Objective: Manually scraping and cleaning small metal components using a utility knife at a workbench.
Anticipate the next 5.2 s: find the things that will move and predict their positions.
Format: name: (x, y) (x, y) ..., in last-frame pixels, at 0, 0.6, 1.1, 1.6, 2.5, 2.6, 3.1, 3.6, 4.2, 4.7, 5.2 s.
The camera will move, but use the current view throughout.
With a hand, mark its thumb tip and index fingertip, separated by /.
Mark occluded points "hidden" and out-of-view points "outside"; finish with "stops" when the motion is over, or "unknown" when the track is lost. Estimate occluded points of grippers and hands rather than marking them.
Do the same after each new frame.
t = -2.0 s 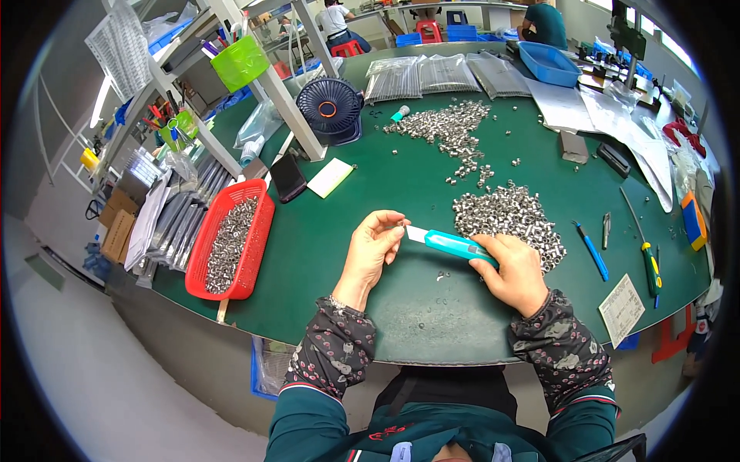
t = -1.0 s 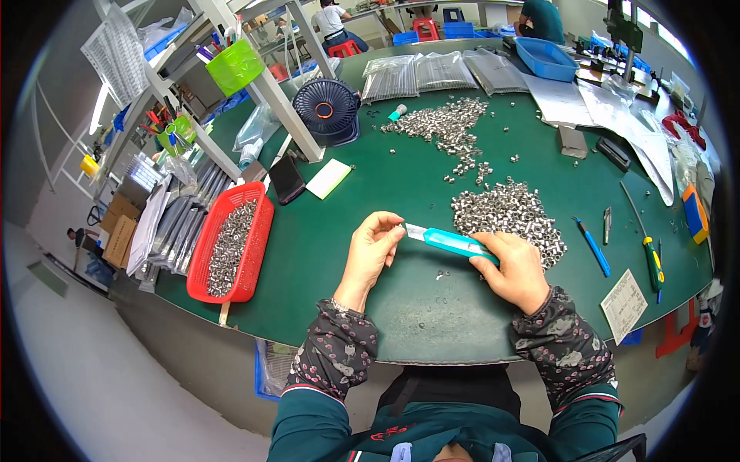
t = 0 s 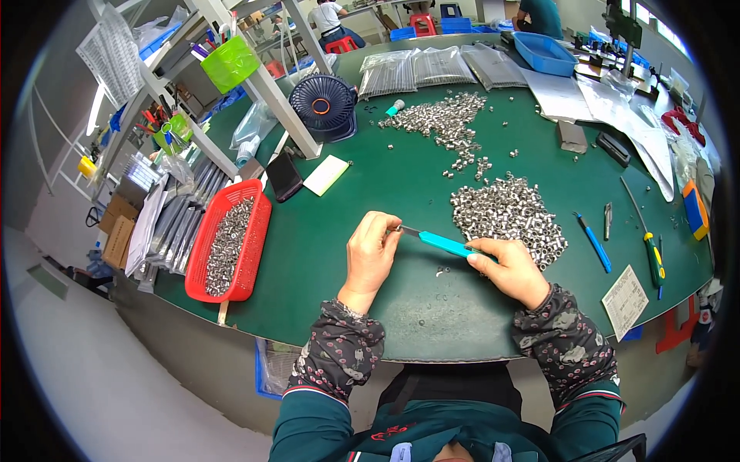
teal utility knife: (449, 245) (459, 228) (454, 236) (455, 236) (454, 230) (478, 202) (477, 204) (474, 206) (459, 233) (456, 236) (466, 222)
small metal ring part: hidden hidden hidden hidden hidden hidden hidden (447, 239) (406, 213) (406, 221) (404, 215)
left hand: (397, 232)/(395, 225) (401, 233)/(395, 223) (402, 229)/(400, 218) (396, 223)/(399, 215) (393, 222)/(399, 222) (382, 218)/(388, 219) (468, 266)/(468, 257) (445, 241)/(442, 237) (395, 213)/(404, 209) (400, 216)/(407, 218) (394, 210)/(408, 211)
right hand: (469, 261)/(467, 252) (480, 251)/(485, 230) (475, 256)/(479, 236) (476, 256)/(480, 236) (479, 252)/(483, 231) (495, 230)/(501, 209) (494, 228)/(503, 205) (491, 231)/(498, 210) (480, 250)/(483, 232) (478, 255)/(480, 235) (485, 245)/(491, 223)

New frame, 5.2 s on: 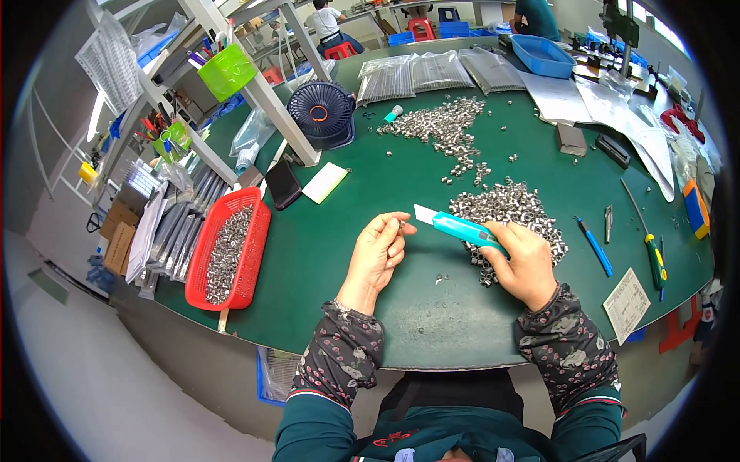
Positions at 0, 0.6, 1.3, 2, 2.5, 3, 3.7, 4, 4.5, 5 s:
teal utility knife: (464, 229) (456, 243) (460, 232) (457, 239) (457, 240) (455, 243) stops
small metal ring part: (402, 222) (402, 222) (401, 220) (402, 221) (404, 221) (405, 225) (405, 229) (404, 231) (404, 234) (403, 242)
left hand: (392, 217)/(406, 218) (396, 220)/(401, 216) (391, 217)/(400, 218) (393, 219)/(402, 216) (398, 223)/(401, 213) (402, 225)/(407, 217) (399, 223)/(407, 223) (399, 221)/(408, 226) (397, 219)/(405, 234) (400, 224)/(402, 243)
right hand: (484, 251)/(489, 228) (477, 260)/(479, 240) (482, 253)/(485, 232) (478, 256)/(481, 239) stops

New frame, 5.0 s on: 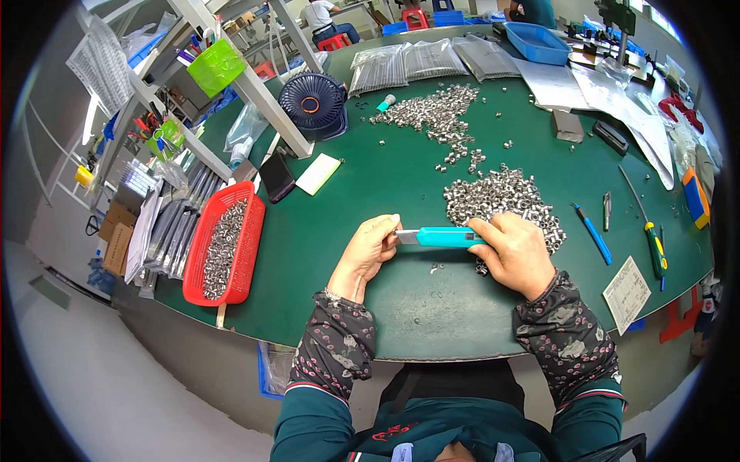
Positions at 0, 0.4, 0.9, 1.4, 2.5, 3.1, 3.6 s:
teal utility knife: (447, 237) (451, 231) (449, 229) (460, 209) (468, 199) (460, 215) (452, 230)
small metal ring part: (397, 231) (398, 235) (393, 211) (378, 203) hidden hidden hidden
left hand: (393, 213)/(396, 232) (398, 218)/(398, 235) (388, 208)/(391, 205) (370, 203)/(379, 204) (462, 258)/(462, 249) (395, 212)/(399, 208) (388, 209)/(397, 207)
right hand: (476, 252)/(476, 228) (484, 239)/(478, 214) (473, 246)/(473, 228) (486, 233)/(486, 208) (492, 223)/(495, 196) (484, 237)/(485, 214) (475, 248)/(472, 229)

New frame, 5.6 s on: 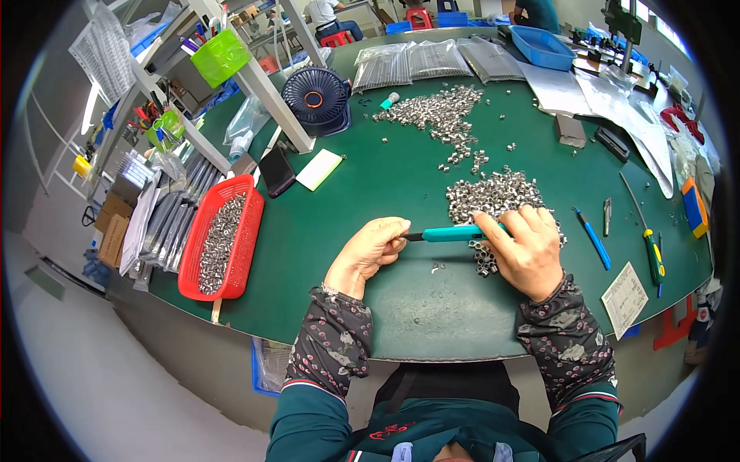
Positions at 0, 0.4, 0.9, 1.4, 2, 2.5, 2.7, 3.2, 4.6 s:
teal utility knife: (456, 233) (455, 229) (451, 231) (465, 209) (459, 219) (449, 232) (458, 215) (453, 226) (450, 233)
small metal ring part: (404, 234) (394, 207) (398, 214) (391, 206) (389, 203) (397, 209) (392, 207) (391, 206) (396, 212)
left hand: (405, 222)/(400, 237) (386, 203)/(393, 206) (394, 209)/(398, 208) (384, 202)/(393, 208) (379, 199)/(388, 195) (386, 204)/(395, 202) (384, 203)/(395, 203) (379, 201)/(390, 204) (387, 203)/(395, 207)
right hand: (488, 244)/(482, 217) (481, 247)/(483, 225) (474, 249)/(476, 231) (490, 235)/(495, 210) (483, 243)/(487, 216) (473, 250)/(472, 234) (480, 242)/(482, 220) (476, 245)/(477, 227) (474, 251)/(473, 230)

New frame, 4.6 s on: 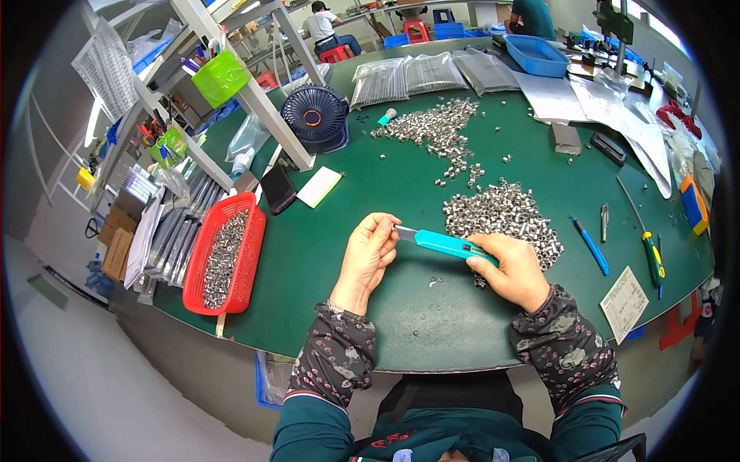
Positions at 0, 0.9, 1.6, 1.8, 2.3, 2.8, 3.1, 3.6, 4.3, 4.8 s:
teal utility knife: (446, 245) (465, 213) (457, 225) (452, 236) (451, 238) (458, 226) (456, 232) (452, 239) stops
left hand: (384, 218)/(393, 221) (459, 262)/(461, 252) (397, 226)/(401, 219) (390, 221)/(396, 217) (390, 219)/(400, 211) (391, 219)/(401, 217) (393, 217)/(398, 212) (391, 219)/(398, 212) (399, 221)/(404, 220) (390, 216)/(401, 220)
right hand: (471, 262)/(469, 242) (485, 237)/(491, 215) (481, 246)/(485, 225) (474, 255)/(478, 234) (474, 256)/(476, 236) (480, 248)/(484, 228) (478, 251)/(480, 231) (475, 257)/(477, 236) stops

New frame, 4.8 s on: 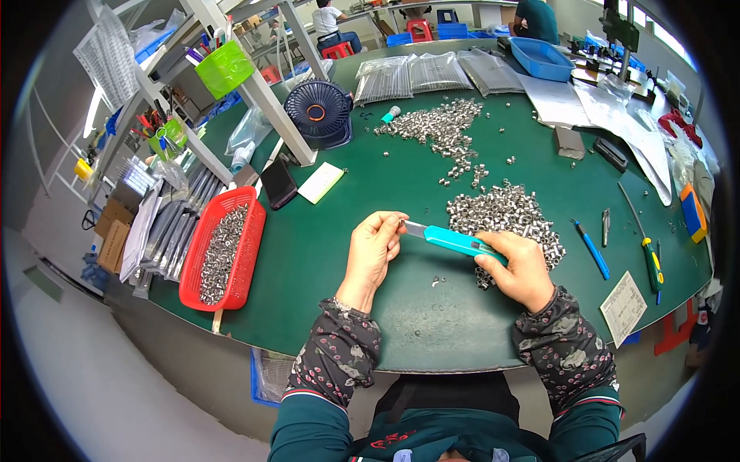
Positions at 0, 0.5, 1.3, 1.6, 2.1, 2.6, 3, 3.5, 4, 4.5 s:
small metal ring part: (402, 222) (396, 219) (396, 220) (398, 221) (399, 221) (398, 224) (400, 230) (400, 230) (398, 234) (399, 240)
left hand: (393, 215)/(404, 218) (386, 213)/(400, 218) (387, 214)/(401, 214) (388, 214)/(403, 216) (386, 213)/(403, 215) (387, 214)/(402, 221) (394, 215)/(405, 227) (392, 215)/(405, 228) (391, 213)/(402, 235) (399, 217)/(396, 245)

